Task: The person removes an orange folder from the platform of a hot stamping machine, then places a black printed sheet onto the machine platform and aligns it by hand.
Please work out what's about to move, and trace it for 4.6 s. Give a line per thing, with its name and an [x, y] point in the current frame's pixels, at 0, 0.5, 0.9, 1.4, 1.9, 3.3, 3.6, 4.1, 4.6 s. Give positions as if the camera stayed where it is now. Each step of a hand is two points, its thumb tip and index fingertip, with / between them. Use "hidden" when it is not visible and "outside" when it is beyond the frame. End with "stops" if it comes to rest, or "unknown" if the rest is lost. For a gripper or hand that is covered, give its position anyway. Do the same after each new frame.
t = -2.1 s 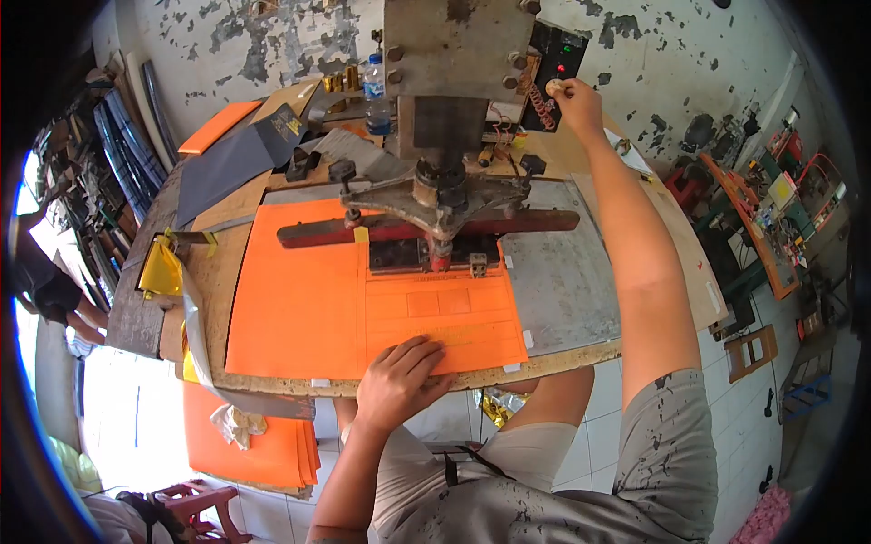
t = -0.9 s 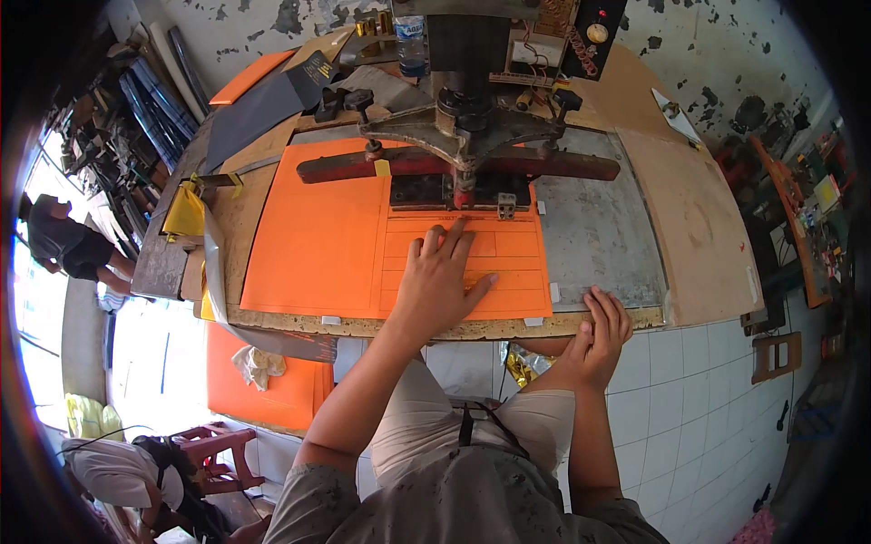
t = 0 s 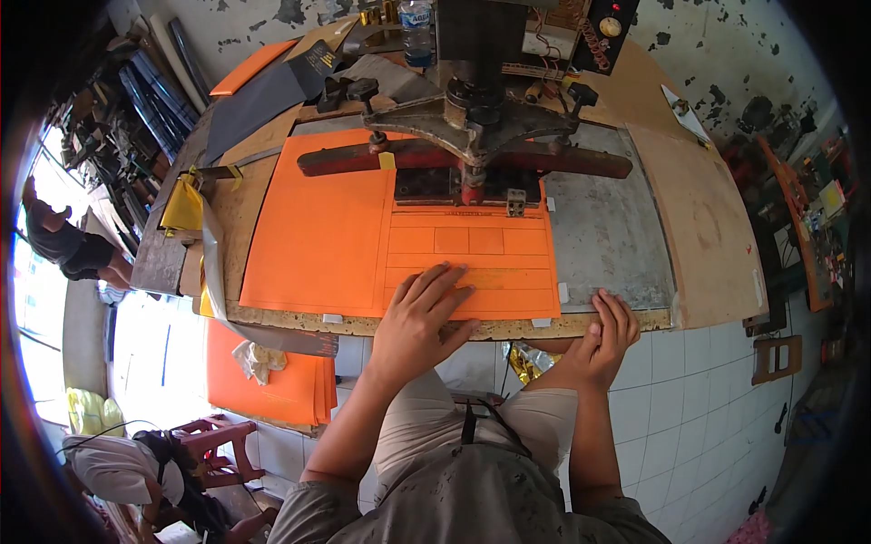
orange folder with gold print: [392, 228] [392, 223] [396, 239] [458, 317] [610, 389] [650, 95] [652, 112] stops
left hand: [475, 323]/[467, 293] [466, 310]/[464, 298] [457, 323]/[456, 316] [336, 377]/[312, 359] [457, 466]/[457, 409] [248, 279]/[250, 257] [259, 122]/[256, 114] [302, 87]/[288, 93] [302, 99]/[290, 99]
right hand: [597, 321]/[597, 299] [595, 321]/[595, 301] [618, 300]/[550, 307] [604, 368]/[607, 319] [718, 414]/[736, 373] [667, 123]/[665, 117] [676, 155]/[687, 145] [661, 295]/[676, 273] [659, 295]/[670, 274]

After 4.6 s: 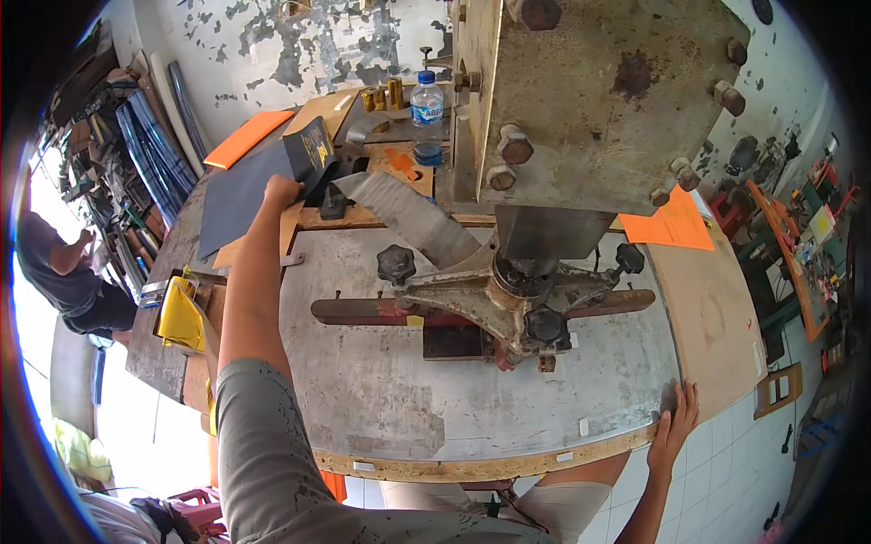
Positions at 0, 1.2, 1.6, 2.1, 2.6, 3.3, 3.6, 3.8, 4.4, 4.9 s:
black sheet with gold text: [259, 184] [252, 540] [464, 540] [514, 512] [508, 512] [494, 501] [498, 468] [494, 451] [494, 389] [490, 388]
right hand: [669, 410]/[680, 386] outside outside/[648, 499] [614, 517]/[635, 479] [598, 521]/[610, 487] [593, 498]/[620, 450] [596, 456]/[597, 428] [600, 437]/[604, 406] [589, 397]/[595, 374] [602, 414]/[611, 396]

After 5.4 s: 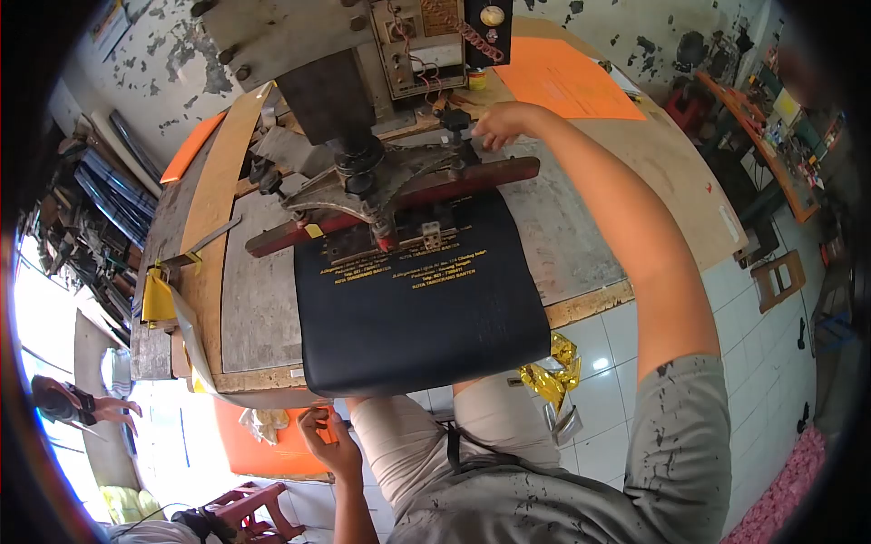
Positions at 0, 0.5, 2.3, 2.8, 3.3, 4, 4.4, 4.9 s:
left hand: [337, 417]/[324, 411] [346, 404]/[339, 400] unknown
right hand: [473, 130]/[478, 136] [461, 144]/[459, 142] unknown

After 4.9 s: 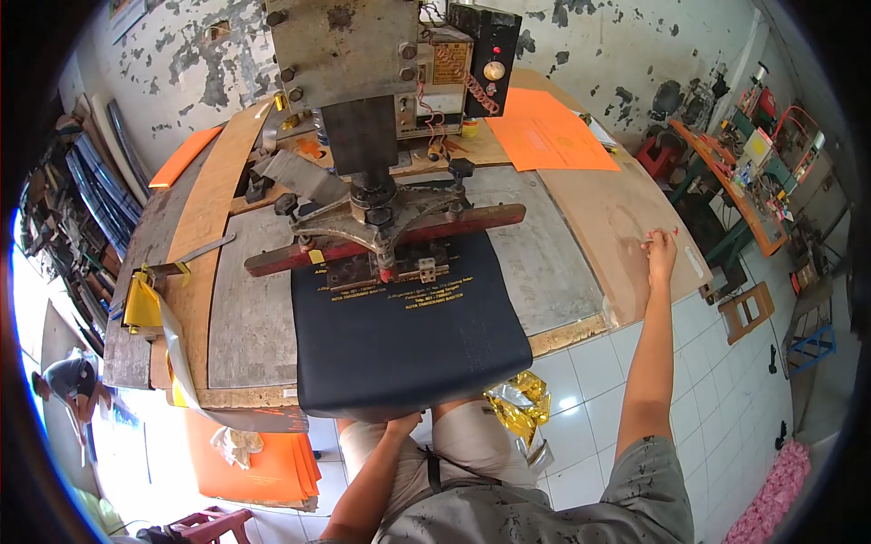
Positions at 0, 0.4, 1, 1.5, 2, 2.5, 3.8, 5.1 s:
right hand: [654, 232]/[651, 232] [656, 233]/[652, 234] [545, 198]/[541, 186] [520, 178]/[520, 175] [532, 162]/[538, 165] [634, 210]/[633, 214] stops

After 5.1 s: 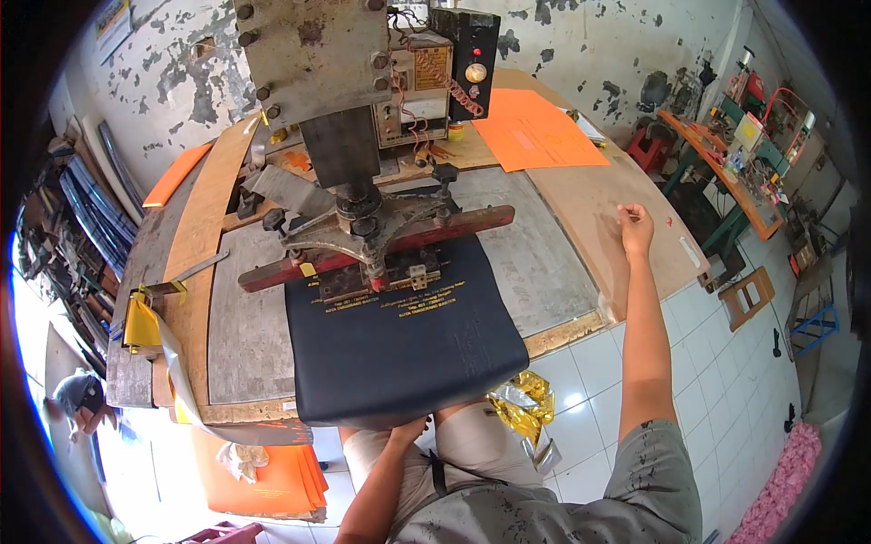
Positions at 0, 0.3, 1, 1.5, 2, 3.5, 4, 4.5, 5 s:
left hand: [428, 405]/[429, 415] [428, 405]/[428, 415] [427, 406]/[429, 414] [427, 407]/[429, 415] [427, 405]/[429, 415] [447, 485]/[443, 465] [463, 425]/[456, 415] [443, 442]/[434, 439] [429, 467]/[417, 465]
right hand: [621, 205]/[624, 208] [621, 205]/[623, 208] [621, 206]/[622, 208] [628, 211]/[629, 216] [627, 209]/[626, 206] [537, 368]/[516, 364] [491, 424]/[470, 421] [460, 453]/[450, 439] [447, 482]/[432, 467]

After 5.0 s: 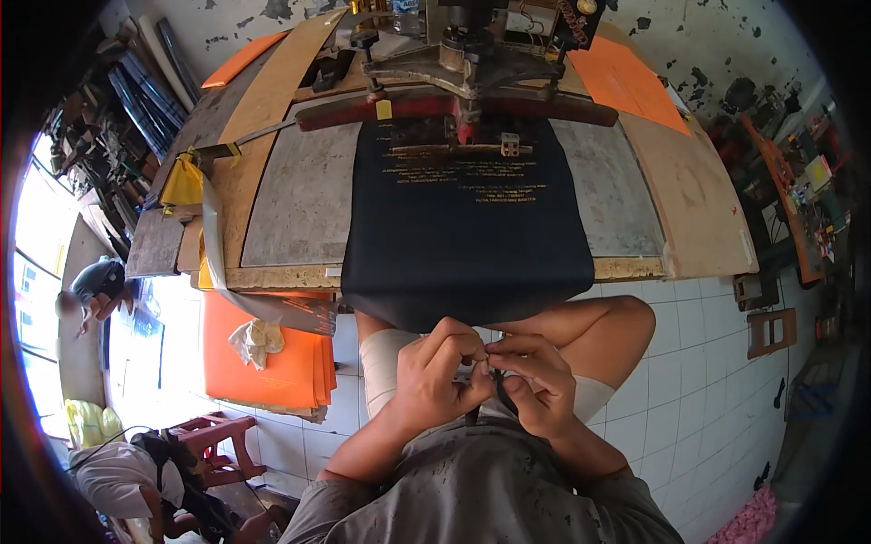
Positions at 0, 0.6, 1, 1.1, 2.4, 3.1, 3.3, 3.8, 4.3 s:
black sheet with gold text: [465, 194] [465, 194] [466, 205] [465, 208] [463, 226] stops
left hand: [485, 360]/[476, 351] [432, 345]/[425, 348] [421, 306]/[421, 283] [418, 310]/[420, 288] [454, 265]/[438, 218] [454, 277]/[455, 243] [453, 279]/[453, 246] [460, 271]/[449, 227] [480, 231]/[456, 184]
right hand: [502, 381]/[490, 359] [518, 330]/[532, 291] [554, 299]/[547, 283] [555, 302]/[550, 287] [555, 334]/[561, 319] [544, 305]/[554, 286] stops

